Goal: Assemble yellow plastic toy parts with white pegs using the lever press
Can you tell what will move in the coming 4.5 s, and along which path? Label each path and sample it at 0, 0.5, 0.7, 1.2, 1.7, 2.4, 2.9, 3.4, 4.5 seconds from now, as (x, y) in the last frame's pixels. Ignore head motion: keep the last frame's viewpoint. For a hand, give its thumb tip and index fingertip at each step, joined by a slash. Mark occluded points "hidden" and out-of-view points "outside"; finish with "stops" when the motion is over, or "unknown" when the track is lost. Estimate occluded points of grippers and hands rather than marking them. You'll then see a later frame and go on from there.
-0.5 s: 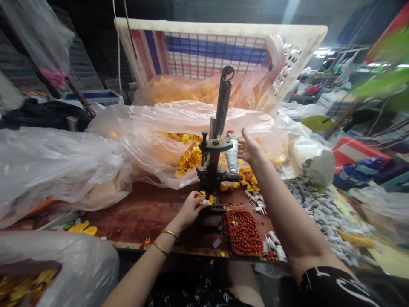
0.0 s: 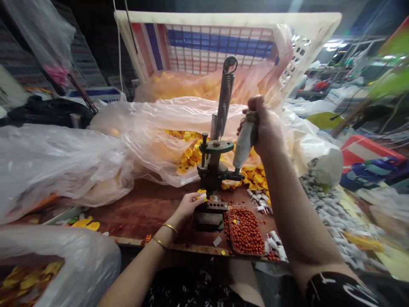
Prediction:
tape-wrapped press lever: (245, 141) (234, 150) stops
yellow plastic toy shell: hidden (260, 179) (260, 177) (192, 213) (199, 220) (203, 218) (189, 214) (184, 214) (198, 211)
white pegged insert: hidden hidden hidden hidden (215, 220) (199, 230) (189, 223) (181, 222) hidden
left hand: (209, 199)/(209, 198) (91, 217)/(100, 204) (176, 211)/(173, 199) (203, 222)/(199, 210) (195, 225)/(199, 213) (197, 221)/(201, 209) (191, 218)/(184, 207) (182, 216)/(178, 213) (194, 213)/(197, 212)
right hand: (256, 104)/(243, 113) (259, 175)/(265, 179) (260, 179)/(262, 179) (241, 194)/(239, 196) (218, 219)/(218, 214) (206, 234)/(202, 227) (244, 215)/(237, 212) (245, 217)/(238, 214) (204, 218)/(203, 215)

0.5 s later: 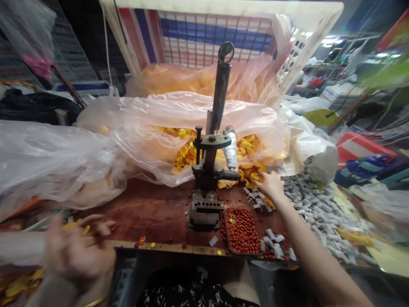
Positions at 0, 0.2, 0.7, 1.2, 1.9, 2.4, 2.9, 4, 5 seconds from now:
yellow plastic toy shell: (256, 177) (257, 175) (188, 216) (194, 223) (199, 221) (184, 216) (179, 216) (193, 213) (193, 207)
white pegged insert: hidden hidden hidden (211, 223) (195, 233) (185, 225) (176, 225) hidden hidden
left hand: (75, 226)/(85, 211) (170, 215)/(166, 202) (199, 224)/(195, 211) (191, 229)/(194, 215) (192, 224)/(197, 211) (186, 221)/(179, 209) (177, 219)/(173, 216) (189, 216)/(193, 214) (192, 207)/(195, 205)
right hand: (256, 174)/(261, 178) (256, 177)/(259, 177) (238, 194)/(236, 196) (214, 222)/(214, 217) (202, 238)/(198, 230) (241, 214)/(234, 212) (241, 217)/(235, 214) (199, 220)/(198, 217) (200, 212)/(200, 212)

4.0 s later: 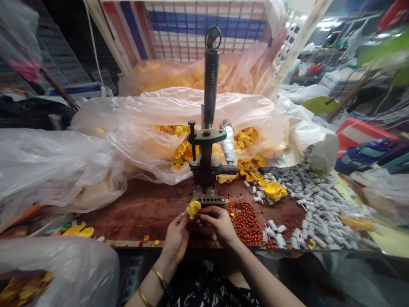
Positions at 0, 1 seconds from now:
left hand: (189, 212)/(193, 210) (192, 203)/(195, 201)
right hand: (200, 216)/(199, 213) (201, 207)/(201, 208)

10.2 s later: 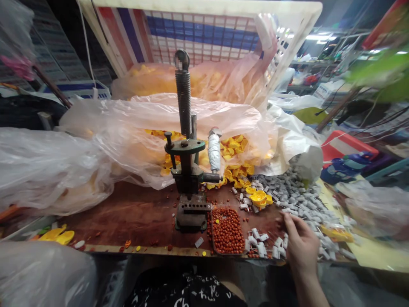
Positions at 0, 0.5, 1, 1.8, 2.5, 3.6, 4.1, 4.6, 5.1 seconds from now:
tape-wrapped press lever: (214, 152) (214, 152) (214, 152) (214, 152) (214, 152) (214, 152) (214, 152) (215, 141) (212, 153)
yellow plastic toy shell: hidden hidden (254, 194) (177, 224) (171, 217) (178, 216) (188, 198) (182, 196) hidden
white pegged insert: hidden hidden hidden hidden (171, 228) (173, 221) (187, 201) (183, 199) hidden
right hand: (284, 215)/(280, 213) (253, 180)/(255, 180) (253, 204)/(254, 207) (180, 239)/(177, 243) (210, 229)/(204, 229) (183, 225)/(184, 222) (219, 153)/(216, 159) (221, 130)/(214, 133) (232, 192)/(230, 191)

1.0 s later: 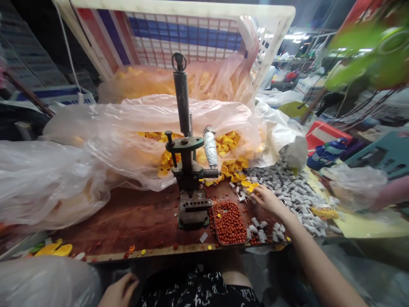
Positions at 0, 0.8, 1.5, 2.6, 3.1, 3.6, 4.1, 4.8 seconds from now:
tape-wrapped press lever: (210, 148) (210, 148) (210, 148) (210, 148) (210, 148) (212, 138) (209, 151) (209, 151)
yellow plastic toy shell: (251, 186) (181, 222) (174, 216) (182, 214) (189, 197) (183, 195) hidden hidden
yellow plastic toy shell: hidden (264, 210) (264, 210) (264, 210) (264, 210) (264, 210) (264, 210) (258, 201)
white pegged insert: hidden hidden (175, 227) (177, 220) (188, 200) (184, 198) hidden hidden
right hand: (251, 195)/(252, 199) (185, 236)/(183, 240) (213, 223)/(207, 225) (188, 222)/(188, 219) (215, 150)/(213, 156) (217, 127)/(209, 131) (230, 187)/(228, 187) (254, 206)/(255, 204)

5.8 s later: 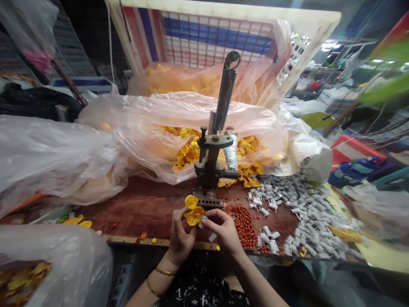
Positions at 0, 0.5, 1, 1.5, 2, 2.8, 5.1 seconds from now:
yellow plastic toy shell: (194, 212) (196, 211) (196, 212) (204, 211) (187, 209) (191, 207) hidden
left hand: (195, 222)/(187, 208) (195, 222)/(188, 206) (193, 222)/(188, 204) (196, 224)/(198, 209) (184, 212)/(184, 208) (189, 211)/(191, 207) unknown
right hand: (202, 220)/(205, 217) (202, 220)/(206, 218) (204, 226)/(197, 224) (207, 225)/(198, 216) (238, 212)/(233, 212) (200, 215)/(199, 218) (252, 190)/(252, 191)

